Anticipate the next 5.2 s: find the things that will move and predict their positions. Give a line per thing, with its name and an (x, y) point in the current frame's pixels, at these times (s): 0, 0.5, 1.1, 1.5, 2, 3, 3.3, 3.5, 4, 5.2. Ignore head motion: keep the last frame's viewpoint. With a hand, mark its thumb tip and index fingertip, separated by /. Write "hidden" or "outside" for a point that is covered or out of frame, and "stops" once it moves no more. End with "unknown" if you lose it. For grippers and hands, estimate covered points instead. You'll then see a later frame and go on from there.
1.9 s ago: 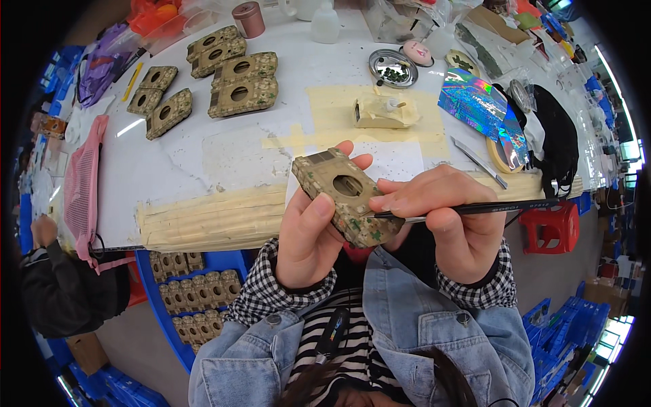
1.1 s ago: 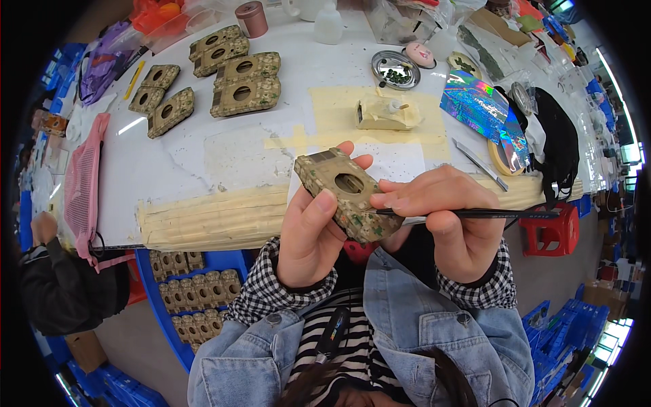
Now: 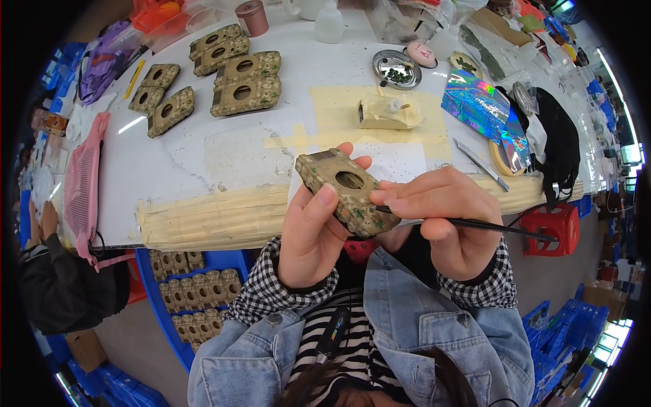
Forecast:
black tweezers: (464, 222) (463, 222) (458, 237) (457, 239) (459, 240) (464, 242) (451, 250) (451, 251) (450, 251) (439, 134)
right hand: (404, 236)/(397, 205) (403, 238)/(398, 204) (394, 248)/(396, 205) (392, 248)/(394, 206) unknown

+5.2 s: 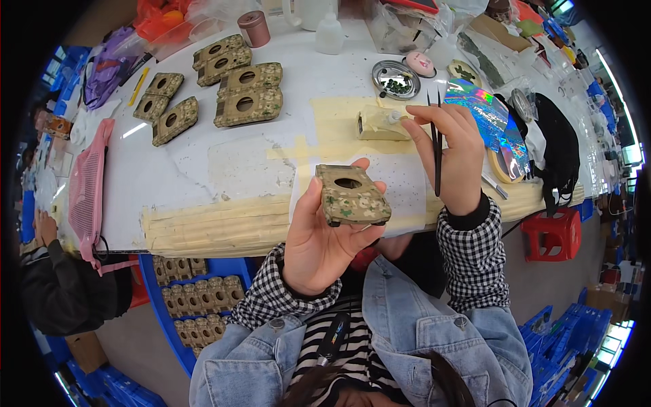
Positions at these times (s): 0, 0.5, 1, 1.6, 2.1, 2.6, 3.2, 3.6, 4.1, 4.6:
camouflage model tank hull: (352, 194) (355, 195) (362, 197) (362, 198) (362, 199) (362, 201) (324, 196) (319, 197) (327, 198) (327, 199)
black tweezers: (436, 144) (472, 158) (446, 186) (444, 186) (445, 187) (444, 184) (430, 135) (454, 183) (447, 181) hidden
thin glue applicator with taped grip: (403, 118) (427, 117) (398, 179) (397, 179) (398, 178) (397, 176) (400, 117) (394, 114) stops
left hand: (302, 180)/(362, 166) (308, 178)/(368, 165) (317, 180)/(372, 167) unknown
right hand: (414, 123)/(421, 112) (435, 129)/(439, 116) (408, 180)/(401, 171) (404, 180)/(399, 173) (407, 180)/(400, 169) (410, 171)/(401, 163) (410, 115)/(417, 105) (435, 173)/(443, 145) (425, 179)/(417, 178) unknown

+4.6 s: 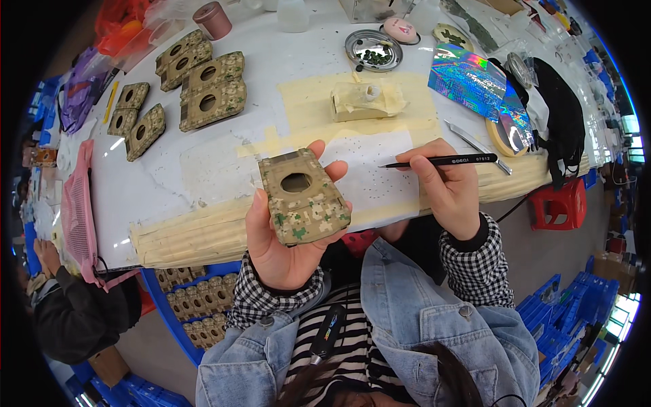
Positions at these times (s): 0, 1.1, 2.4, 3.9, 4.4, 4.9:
camouflage model tank hull: (303, 195) (307, 197) (347, 190) stops
black tweezers: hidden (446, 159) (439, 168) (439, 171) stops
left hand: (245, 189)/(308, 145) (248, 186)/(313, 147) (290, 173)/(353, 160) (292, 175)/(353, 164) (298, 176)/(361, 160) (298, 176)/(361, 160)

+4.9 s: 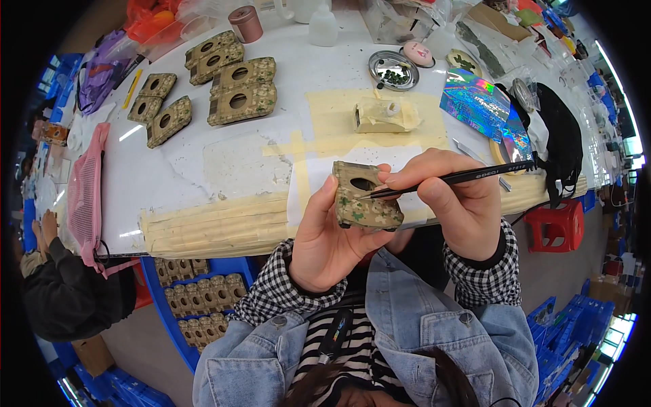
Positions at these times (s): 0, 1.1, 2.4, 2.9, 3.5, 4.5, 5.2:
camouflage model tank hull: (366, 194) (365, 194) (358, 190) (362, 193) hidden (323, 188) (328, 188)
black tweezers: (450, 179) (449, 179) (429, 125) (446, 172) (438, 172) (460, 144) (444, 176)
thin glue applicator with taped grip: (392, 107) (392, 107) (394, 105) (403, 164) (395, 164) (392, 101) (392, 101)
right hand: (417, 188)/(398, 181) (416, 189)/(397, 180) (403, 104)/(410, 95) (410, 161)/(400, 151) (402, 163)/(392, 156) (440, 130)/(445, 97) (423, 176)/(414, 175)

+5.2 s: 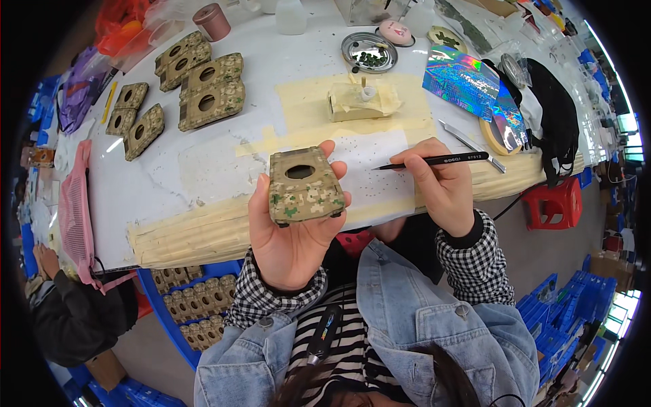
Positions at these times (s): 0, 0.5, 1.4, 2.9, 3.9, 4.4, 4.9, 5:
camouflage model tank hull: (304, 185) (313, 186) (329, 186) (325, 185) stops
black tweezers: (431, 161) (430, 161) (465, 152) (447, 172) (440, 180) (439, 183) stops
right hand: (407, 162)/(398, 162) (407, 161)/(397, 163) (437, 161)/(397, 169) (424, 161)/(388, 163) (415, 172)/(385, 171) (410, 176)/(382, 173) stops

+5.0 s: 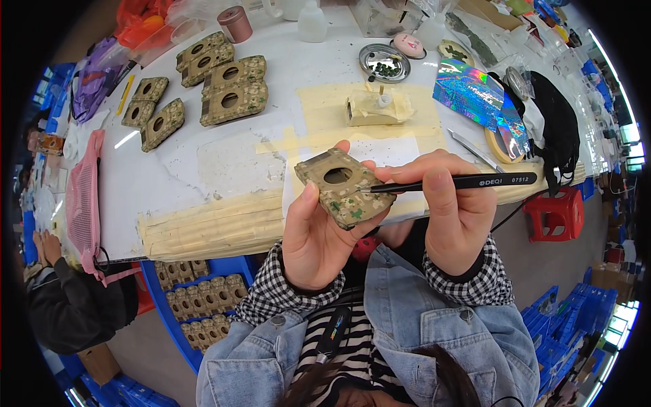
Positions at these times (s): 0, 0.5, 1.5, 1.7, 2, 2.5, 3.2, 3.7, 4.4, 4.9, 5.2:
black tweezers: (450, 182) (451, 185) (458, 210) (457, 211) (457, 215) (456, 219) (458, 211) (470, 187) (485, 150) (418, 111) (415, 104)
left hand: (301, 180)/(340, 147) (302, 183)/(342, 147) (310, 171)/(363, 152) unknown
right hand: (425, 175)/(400, 171) (426, 178)/(402, 174) (400, 224)/(397, 192) (398, 226)/(396, 193) (398, 230)/(395, 194) (396, 235)/(393, 198) (403, 227)/(398, 194) unknown

